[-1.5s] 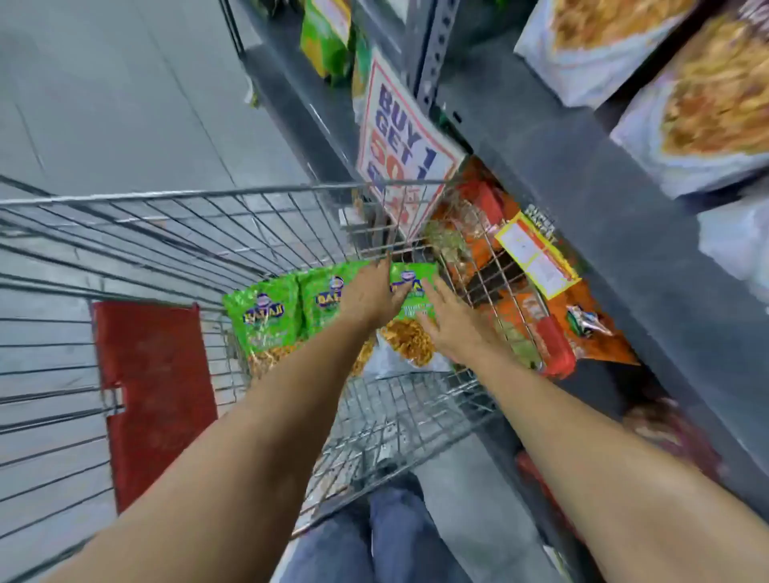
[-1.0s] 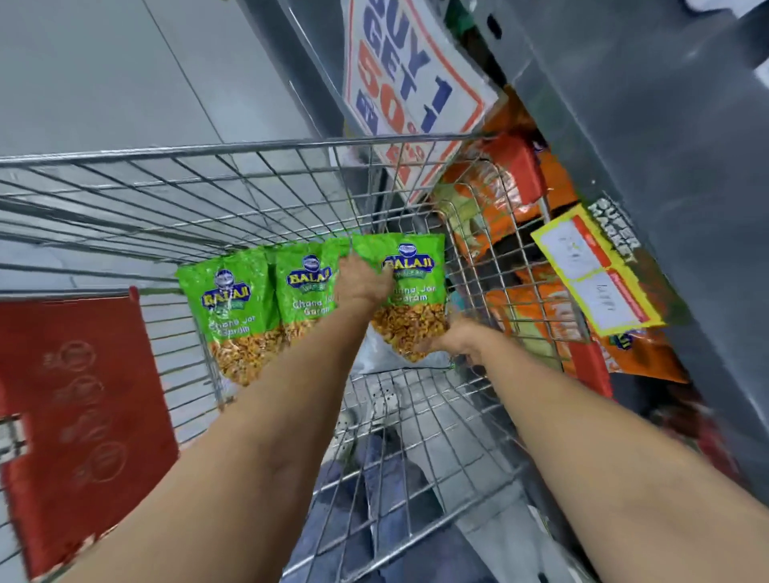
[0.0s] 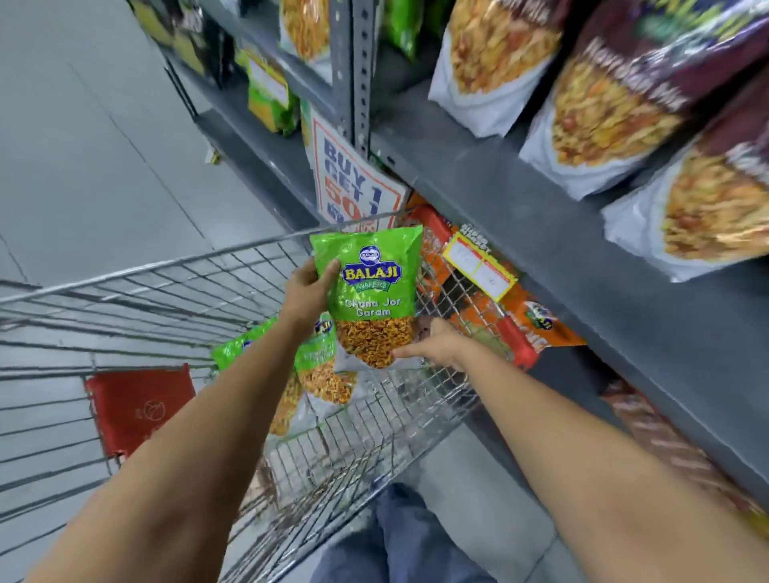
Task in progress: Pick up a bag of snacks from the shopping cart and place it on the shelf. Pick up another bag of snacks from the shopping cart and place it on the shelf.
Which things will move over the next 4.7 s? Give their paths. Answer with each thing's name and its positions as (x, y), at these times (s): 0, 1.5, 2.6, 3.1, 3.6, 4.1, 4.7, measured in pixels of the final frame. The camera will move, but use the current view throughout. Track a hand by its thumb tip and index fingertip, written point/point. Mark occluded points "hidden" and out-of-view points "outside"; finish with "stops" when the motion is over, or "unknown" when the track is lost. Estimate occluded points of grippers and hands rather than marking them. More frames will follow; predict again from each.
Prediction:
green Balaji snack bag: (373, 301) outside outside stops
green Balaji snack bag: (324, 364) (324, 364) (324, 364) (324, 350) (334, 352) (346, 343) (424, 269)
left hand: (337, 264)/(343, 263) outside (360, 302)/(341, 297) (334, 394)/(311, 386) (342, 385)/(307, 383) (350, 389)/(319, 370) (407, 350)/(405, 318)
right hand: (384, 354)/(407, 334) outside (435, 322)/(461, 307) (325, 326)/(337, 309) (333, 315)/(339, 316) (357, 305)/(360, 303) (492, 220)/(496, 219)

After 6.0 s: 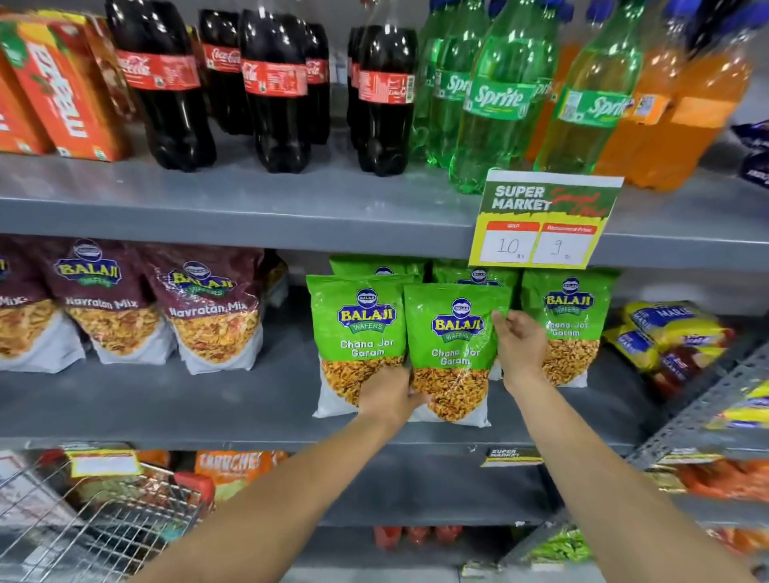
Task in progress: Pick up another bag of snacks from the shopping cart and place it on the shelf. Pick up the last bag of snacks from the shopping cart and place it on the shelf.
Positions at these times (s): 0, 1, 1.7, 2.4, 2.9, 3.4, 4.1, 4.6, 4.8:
green Balaji snack bag: outside outside outside outside outside (214, 420) (535, 371) (539, 364) (539, 364)
left hand: (434, 395)/(409, 395) outside outside outside outside (191, 343)/(179, 343) (548, 298)/(537, 296) (541, 317)/(525, 300) (524, 394)/(490, 379)
right hand: (494, 314)/(494, 321) (37, 509)/(43, 476) outside outside outside/(63, 580) (247, 480)/(258, 451) (554, 425)/(574, 438) (575, 362)/(579, 362) (577, 294)/(578, 289)

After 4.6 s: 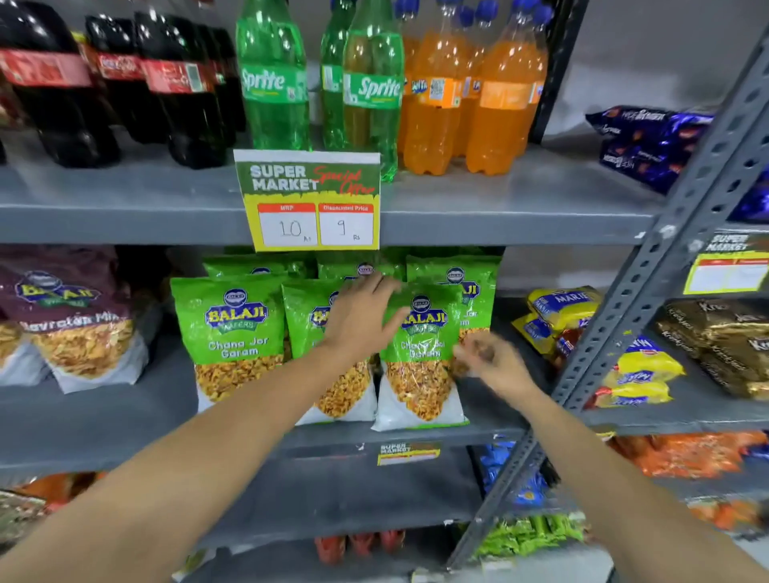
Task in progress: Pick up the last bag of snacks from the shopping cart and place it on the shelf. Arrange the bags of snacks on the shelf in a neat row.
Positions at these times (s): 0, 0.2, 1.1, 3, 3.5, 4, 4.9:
green Balaji snack bag: (330, 358) (330, 358) (330, 358) (330, 358) (330, 358) (336, 349) (371, 336)
green Balaji snack bag: (421, 355) (421, 355) (456, 334) (464, 340) stops
left hand: (406, 307)/(395, 291) (400, 386)/(372, 373) (451, 399)/(412, 370) unknown
right hand: (452, 350)/(461, 350) (451, 282)/(456, 278) (470, 272)/(471, 271) (431, 391)/(504, 370) (433, 337)/(461, 315) (335, 289)/(337, 274) (334, 277)/(342, 277)

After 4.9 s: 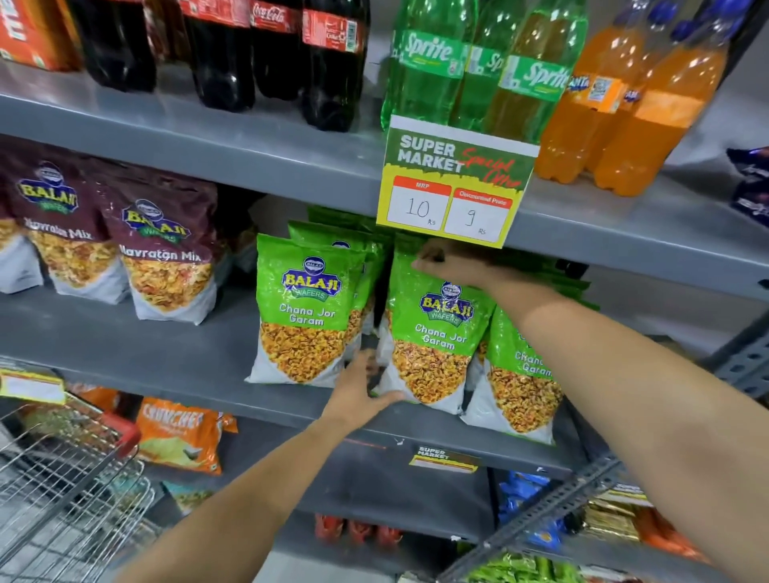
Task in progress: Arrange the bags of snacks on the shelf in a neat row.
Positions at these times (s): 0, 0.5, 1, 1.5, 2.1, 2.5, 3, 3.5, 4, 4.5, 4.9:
green Balaji snack bag: (305, 313) (305, 313) (305, 313) (305, 313) (305, 313) (307, 314) (338, 318) (330, 317) (337, 319) stops
left hand: (406, 391)/(380, 355) (403, 385)/(379, 374) (435, 409)/(450, 410) (418, 417)/(430, 424) (359, 390)/(384, 357) (250, 384)/(281, 331) (261, 367)/(316, 338) (304, 260)/(292, 248) (316, 243)/(308, 244) (395, 262)/(381, 265) (384, 255)/(372, 242)
right hand: (412, 267)/(419, 268) (414, 259)/(416, 261) (485, 278)/(483, 266) (495, 280)/(491, 273) (407, 261)/(411, 255) (339, 249)/(340, 240) (382, 251)/(389, 259) (343, 317)/(380, 317) (298, 368)/(357, 372) (332, 386)/(363, 377) (348, 386)/(366, 380)

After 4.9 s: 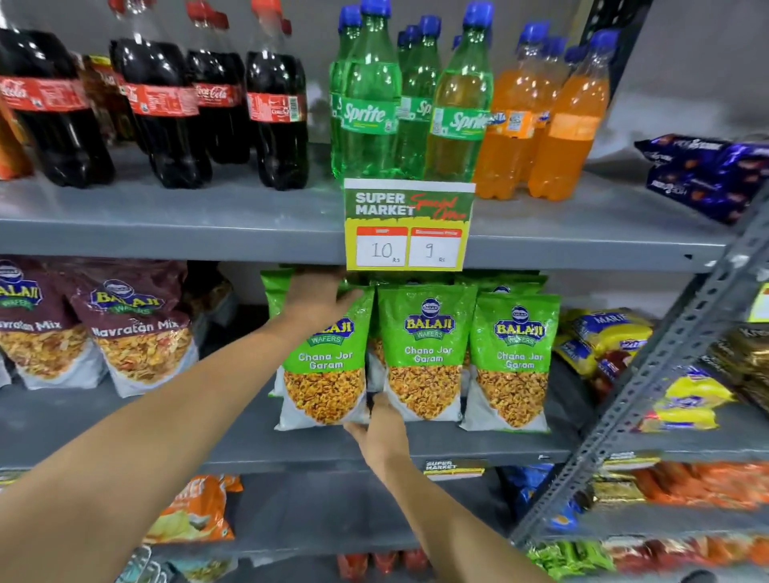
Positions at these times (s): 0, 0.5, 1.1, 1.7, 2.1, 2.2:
left hand: (359, 287)/(344, 277) (464, 458)/(469, 428) (516, 456)/(526, 422) (447, 457)/(454, 422) (440, 453)/(448, 417) (436, 450)/(442, 411)
right hand: (349, 420)/(364, 409) (513, 313)/(513, 309) (537, 291)/(532, 295) (440, 290)/(438, 289) (454, 261)/(454, 264) (448, 283)/(447, 277)

